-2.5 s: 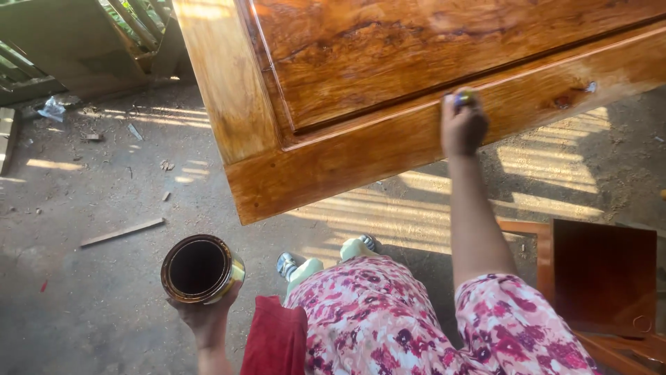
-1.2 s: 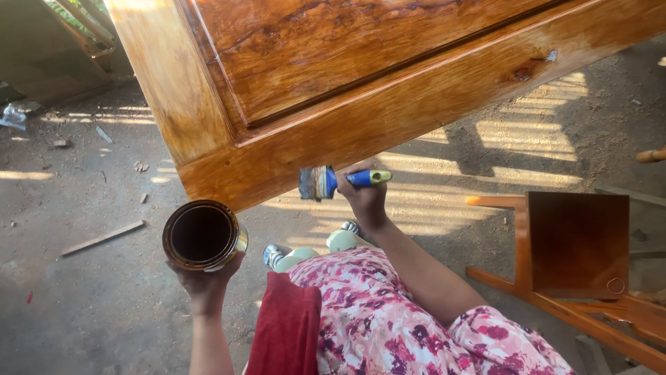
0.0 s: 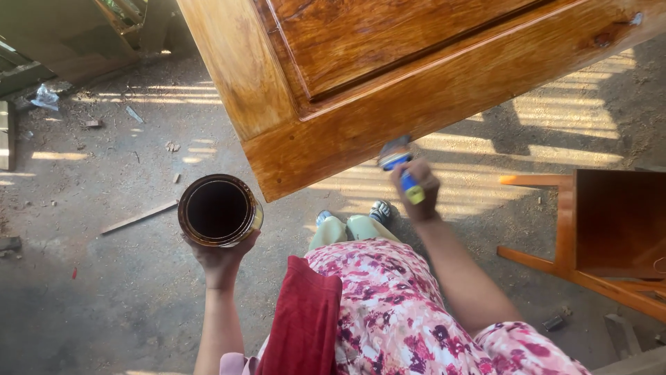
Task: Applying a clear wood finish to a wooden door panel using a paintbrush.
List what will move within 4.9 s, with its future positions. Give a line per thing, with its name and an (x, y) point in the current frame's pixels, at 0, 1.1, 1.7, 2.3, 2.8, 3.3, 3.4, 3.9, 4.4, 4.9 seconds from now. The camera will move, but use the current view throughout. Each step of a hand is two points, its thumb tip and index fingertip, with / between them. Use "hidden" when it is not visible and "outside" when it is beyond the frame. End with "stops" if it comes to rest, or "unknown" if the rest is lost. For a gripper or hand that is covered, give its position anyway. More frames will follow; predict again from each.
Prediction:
blue-handled paintbrush: (402, 170) (420, 127) (322, 168) (307, 148) (292, 137) (267, 164) (273, 159) (275, 204) (338, 158) (403, 115)
open green and yellow can of wood finish: (221, 211) (196, 213) (192, 215) (182, 221) (177, 224) (178, 221) (179, 221) (176, 221) (190, 207) (240, 179)
left hand: (258, 235)/(191, 204) (230, 234)/(184, 200) (214, 245)/(178, 202) (226, 238)/(152, 211) (221, 243)/(149, 213) (220, 242)/(156, 211) (219, 243)/(156, 210) (222, 239)/(148, 211) (233, 226)/(164, 193) (281, 201)/(222, 157)
right hand: (402, 162)/(408, 168) (414, 123)/(421, 124) (314, 166)/(320, 171) (309, 141)/(312, 151) (290, 135)/(293, 138) (263, 170)/(265, 165) (270, 161)/(273, 159) (278, 209)/(274, 206) (328, 156)/(334, 152) (396, 109)/(400, 108)

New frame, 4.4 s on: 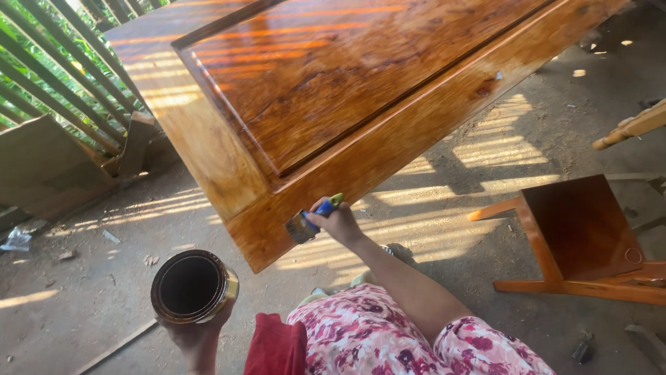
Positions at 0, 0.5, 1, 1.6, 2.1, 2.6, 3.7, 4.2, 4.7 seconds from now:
blue-handled paintbrush: (315, 218) (359, 173) (426, 144) (412, 135) (503, 80) (409, 136) (433, 124) (410, 153) (435, 140)
open green and yellow can of wood finish: (195, 286) (236, 252) (288, 214) (341, 180) (354, 185) (352, 190) (348, 219) (339, 261) (344, 276)
left hand: (234, 296)/(171, 278) (274, 264)/(219, 236) (321, 227)/(263, 206) (372, 190)/(322, 173) (385, 201)/(335, 181) (381, 210)/(334, 186) (379, 233)/(328, 224) (374, 268)/(322, 265) (376, 284)/(318, 289)
right hand: (307, 218)/(311, 214) (353, 170)/(356, 168) (424, 138)/(425, 139) (409, 131)/(409, 133) (493, 79)/(497, 79) (406, 137)/(409, 137) (428, 121)/(431, 121) (404, 150)/(406, 149) (433, 135)/(435, 134)

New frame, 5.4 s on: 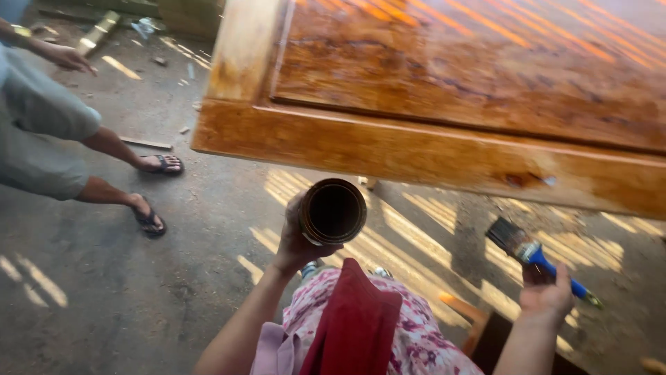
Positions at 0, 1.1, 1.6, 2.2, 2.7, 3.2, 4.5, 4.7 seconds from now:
blue-handled paintbrush: (539, 259) (472, 199) (459, 184) (474, 149) (479, 146) (545, 217) (422, 195) (470, 201)
open green and yellow can of wood finish: (332, 213) (439, 202) (438, 176) (443, 157) (436, 159) (406, 153) (329, 151) (327, 152)
left hand: (341, 246)/(303, 195) (431, 228)/(427, 172) (434, 206)/(426, 147) (432, 184)/(431, 128) (419, 183)/(422, 131) (406, 189)/(379, 132) (351, 189)/(319, 149) (348, 191)/(316, 150)
right hand: (569, 269)/(558, 266) (466, 209)/(473, 197) (445, 188)/(455, 178) (468, 157)/(479, 147) (478, 149)/(489, 143) (577, 221)/(563, 218) (416, 194)/(422, 191) (469, 196)/(475, 197)

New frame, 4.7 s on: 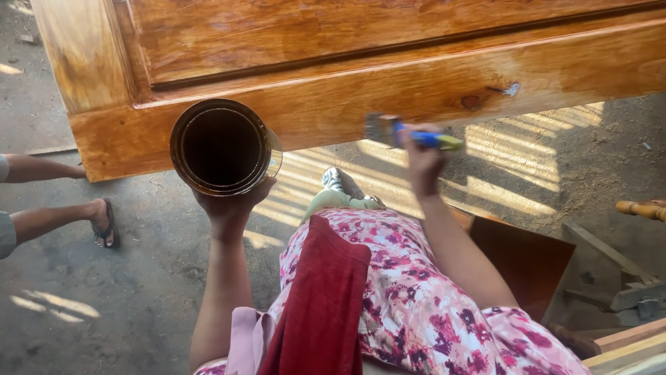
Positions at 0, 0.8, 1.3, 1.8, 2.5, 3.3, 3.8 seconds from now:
blue-handled paintbrush: (410, 135) (392, 144) (491, 110) (514, 97) (545, 89) (502, 134) (456, 140)
open green and yellow can of wood finish: (225, 148) (233, 154) (218, 156) (222, 144) (233, 125) (251, 113) (283, 116)
left hand: (269, 183)/(210, 149) (277, 193)/(209, 151) (263, 189)/(199, 151) (266, 177)/(202, 135) (273, 162)/(224, 118) (288, 151)/(250, 107) (313, 157)/(273, 106)
right hand: (407, 130)/(414, 130) (384, 147)/(390, 148) (486, 106)/(491, 109) (518, 89)/(520, 91) (541, 87)/(544, 89) (502, 126)/(503, 131) (453, 136)/(458, 139)

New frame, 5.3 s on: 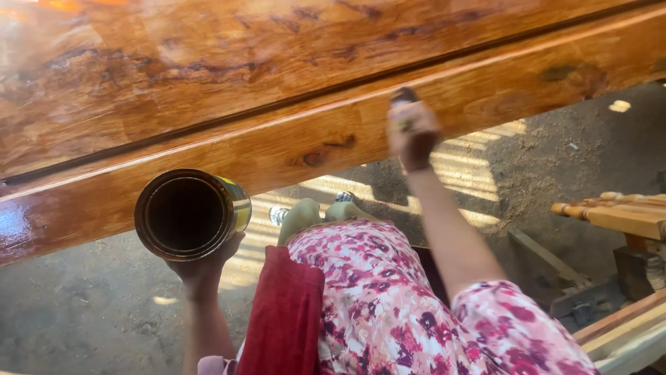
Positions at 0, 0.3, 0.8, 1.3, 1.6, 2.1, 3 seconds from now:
blue-handled paintbrush: (404, 109) (353, 118) (485, 118) (424, 144) (506, 149) (382, 144) (509, 83)
open green and yellow can of wood finish: (193, 215) (196, 213) (191, 212) (202, 201) (192, 209) (198, 190) outside
left hand: (243, 235)/(174, 206) (249, 234)/(179, 207) (243, 229)/(174, 203) (254, 227)/(180, 199) (246, 227)/(178, 194) (248, 212)/(184, 172) (285, 6)/outside
right hand: (400, 105)/(402, 120) (340, 114)/(346, 114) (480, 111)/(479, 117) (425, 139)/(429, 143) (502, 137)/(500, 142) (376, 142)/(383, 141) (511, 76)/(517, 77)

